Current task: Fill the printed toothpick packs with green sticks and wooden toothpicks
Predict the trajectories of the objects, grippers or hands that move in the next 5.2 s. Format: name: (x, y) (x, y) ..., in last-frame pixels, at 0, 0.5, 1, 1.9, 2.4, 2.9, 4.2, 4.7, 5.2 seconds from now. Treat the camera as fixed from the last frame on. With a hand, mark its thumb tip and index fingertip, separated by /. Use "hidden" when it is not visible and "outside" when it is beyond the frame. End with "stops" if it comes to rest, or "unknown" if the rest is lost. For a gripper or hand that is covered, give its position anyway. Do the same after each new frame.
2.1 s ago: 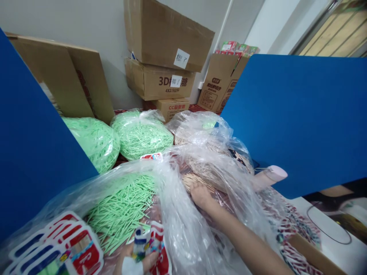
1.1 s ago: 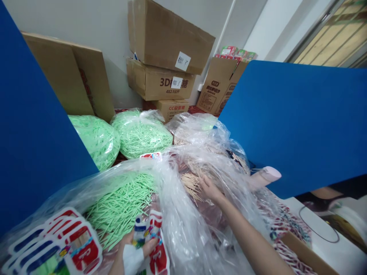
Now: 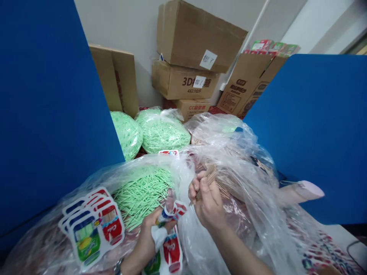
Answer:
printed green-and-red toothpick pack: (171, 214) (168, 214) (164, 209) (154, 230) (170, 239) (172, 239) hidden (167, 232) (160, 227)
bunch of wooden toothpicks: (206, 183) (189, 190) hidden hidden hidden hidden hidden hidden hidden
left hand: (176, 220)/(175, 219) (170, 218)/(168, 224) (164, 214)/(159, 223) (157, 231)/(150, 241) (167, 261)/(156, 262) (170, 259)/(154, 265) unknown
right hand: (203, 178)/(198, 178) (187, 192)/(178, 196) (181, 200)/(181, 180) (157, 221)/(161, 225) (173, 181)/(172, 177) (171, 186)/(174, 180) (176, 181)/(174, 182) (172, 179)/(173, 185) (170, 179)/(173, 183)

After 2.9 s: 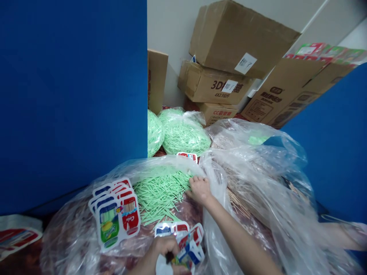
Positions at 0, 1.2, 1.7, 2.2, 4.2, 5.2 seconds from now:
printed green-and-red toothpick pack: (189, 247) hidden (186, 241) (180, 233) (173, 211) (177, 211)
bunch of green sticks: hidden hidden (194, 182) (192, 180) (195, 198) (173, 207)
right hand: (188, 189)/(191, 184) (193, 185)/(190, 186) (191, 183)/(191, 189) (189, 183)/(192, 188) (190, 192)/(179, 198) (189, 184)/(185, 186)

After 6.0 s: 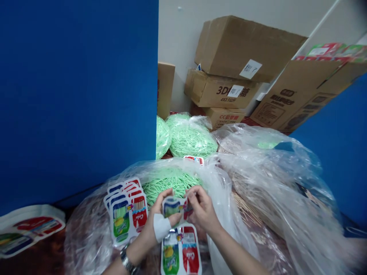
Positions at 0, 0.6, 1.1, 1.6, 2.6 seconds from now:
printed green-and-red toothpick pack: (177, 208) (177, 208) (173, 213) (134, 226) (132, 214)
printed green-and-red toothpick pack: (181, 251) (181, 251) (181, 251) (181, 251) (182, 237)
bunch of green sticks: (171, 206) (171, 207) (148, 214) (129, 220) (120, 217)
left hand: (178, 212)/(175, 200) (176, 212)/(173, 206) (172, 214)/(171, 212) (134, 224)/(132, 219) (185, 240)/(181, 221)
right hand: (191, 193)/(190, 197) (191, 193)/(190, 198) (187, 199)/(186, 202) (186, 242)/(186, 220) (191, 215)/(191, 224)

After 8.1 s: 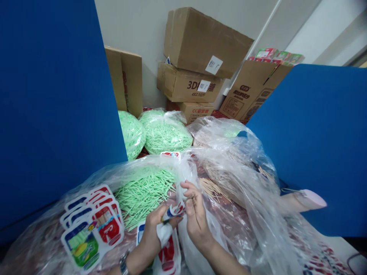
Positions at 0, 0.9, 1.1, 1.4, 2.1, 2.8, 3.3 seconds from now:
printed green-and-red toothpick pack: (173, 212) (161, 224) (162, 220) (169, 227) (172, 226) (172, 228) (173, 229)
left hand: (177, 217)/(175, 222) (160, 228)/(152, 240) (160, 230)/(149, 234) (166, 240)/(155, 243) (167, 240)/(155, 244) (169, 242)/(160, 251) (168, 243)/(156, 249)
right hand: (193, 201)/(187, 195) (163, 220)/(170, 224) (166, 196)/(161, 195) (178, 181)/(176, 180) (176, 179)/(175, 179) (178, 179)/(176, 179) (177, 182)/(176, 181)

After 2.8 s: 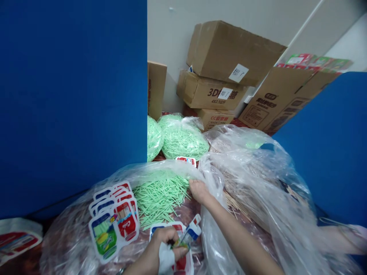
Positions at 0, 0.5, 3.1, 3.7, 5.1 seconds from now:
printed green-and-red toothpick pack: (189, 235) (189, 236) (175, 205) (175, 207) (116, 223)
bunch of green sticks: hidden (191, 182) (185, 200) (175, 207) (102, 223)
left hand: (185, 249)/(176, 256) (184, 250)/(172, 254) (171, 220)/(173, 222) (171, 220)/(171, 222) (127, 235)/(126, 231)
right hand: (193, 186)/(191, 186) (192, 189)/(191, 187) (189, 206)/(179, 193) (191, 200)/(189, 180) (176, 237)/(172, 218)

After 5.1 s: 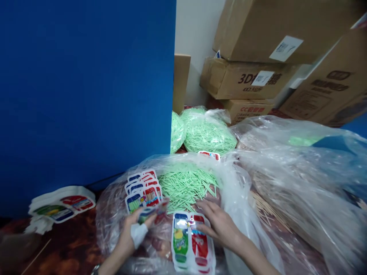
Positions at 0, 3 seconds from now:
printed green-and-red toothpick pack: (144, 202) (145, 195)
right hand: (198, 225)/(194, 207) (269, 207)/(272, 205)

